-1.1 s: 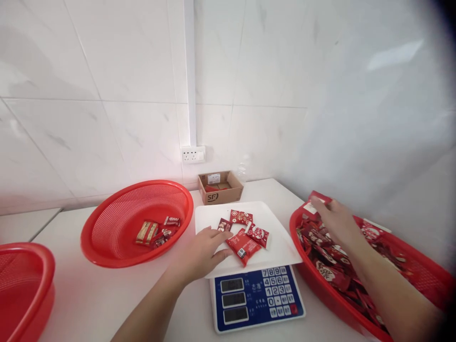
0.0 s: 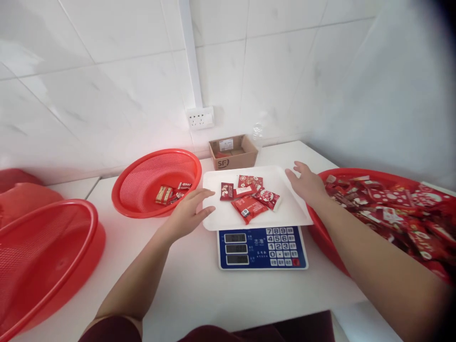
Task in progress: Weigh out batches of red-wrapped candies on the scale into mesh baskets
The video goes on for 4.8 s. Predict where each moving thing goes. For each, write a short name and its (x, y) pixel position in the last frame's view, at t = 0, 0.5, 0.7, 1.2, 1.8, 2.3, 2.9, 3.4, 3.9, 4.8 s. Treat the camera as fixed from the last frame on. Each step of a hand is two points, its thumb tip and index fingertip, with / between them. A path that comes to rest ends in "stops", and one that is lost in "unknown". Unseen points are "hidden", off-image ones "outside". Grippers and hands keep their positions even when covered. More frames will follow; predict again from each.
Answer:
red mesh basket: (39, 261) (39, 261) (39, 261) (39, 261) (39, 261) (39, 261) (39, 261) (39, 261) (39, 261) (126, 207)
flat red candy with white label: (244, 191) (243, 192) (247, 192) (254, 189) (263, 186) (286, 163) (282, 166) stops
left hand: (212, 206)/(214, 194) (239, 202)/(240, 194) (249, 197)/(247, 191) (248, 188)/(244, 189) (259, 189)/(261, 186) (270, 201)/(262, 183) (263, 212)/(260, 192) (262, 203)/(257, 186) (194, 195)/(192, 182) (170, 221)/(162, 207)
right hand: (287, 170)/(294, 163) (282, 174)/(287, 166) (283, 174)/(286, 166) (283, 174)/(286, 165) (267, 191)/(262, 187) (289, 164)/(290, 167) (287, 165)/(288, 169) (288, 166)/(289, 170) stops

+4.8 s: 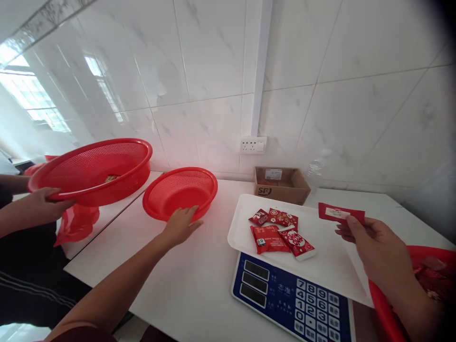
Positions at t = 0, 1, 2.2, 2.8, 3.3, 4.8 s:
red mesh basket: (181, 194) (193, 204) stops
large bright red candy packet: (269, 239) (279, 240) (211, 220) hidden hidden hidden
red candy packet with white ends: (297, 243) (297, 243) (307, 247) (260, 205) (196, 215) (196, 215)
small dark red candy: (259, 217) (259, 217) (259, 217) (259, 217) (254, 226) hidden
flat red candy with white label: (341, 214) (340, 214) (339, 214) (340, 214) (340, 215) (283, 230)
left hand: (202, 220)/(199, 207) (288, 252)/(291, 221) (320, 264)/(315, 235) (261, 209)/(267, 196) (246, 227)/(261, 219) (222, 239)/(227, 219)
right hand: (344, 217)/(346, 221) (343, 215)/(344, 219) (344, 214)/(344, 219) (345, 216)/(346, 220) (344, 214)/(346, 220) (321, 226)/(317, 220)

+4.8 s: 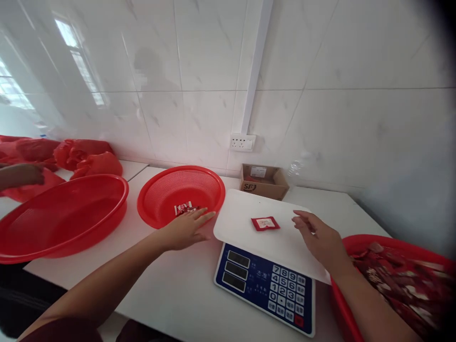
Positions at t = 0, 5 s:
right hand: (297, 219)/(294, 214) outside

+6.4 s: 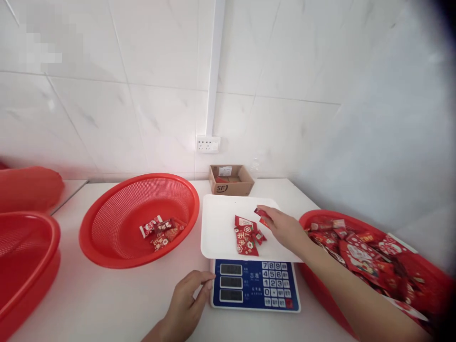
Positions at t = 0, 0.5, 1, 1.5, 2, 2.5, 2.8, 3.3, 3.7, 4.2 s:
long red candy packet: hidden (288, 236) (279, 238) (278, 243) stops
dark red packet with white emblem: hidden hidden hidden hidden hidden (337, 277) (337, 277) (337, 277) (345, 275) (286, 228)
right hand: (265, 215)/(257, 207) (264, 211)/(259, 206) (258, 213)/(254, 209) (272, 245)/(265, 232) (311, 252)/(306, 238) unknown

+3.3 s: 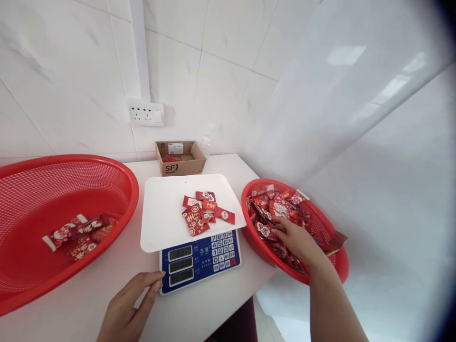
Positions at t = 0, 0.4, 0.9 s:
dark red packet with white emblem: (266, 231) (270, 230) (229, 205)
right hand: (275, 228)/(271, 220) (280, 222)/(277, 219) (248, 204)/(246, 199)

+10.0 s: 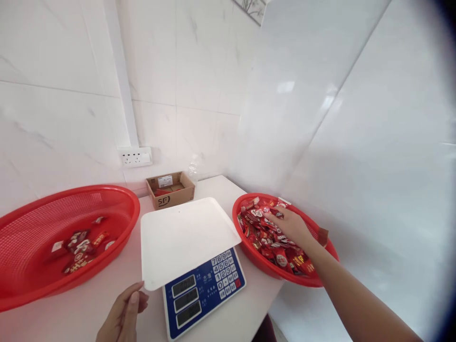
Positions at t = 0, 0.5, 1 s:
handful of red-wrapped candies: (273, 214) (204, 227) (202, 227)
right hand: (266, 212)/(270, 209) (204, 220)/(205, 221) (205, 213)/(204, 205)

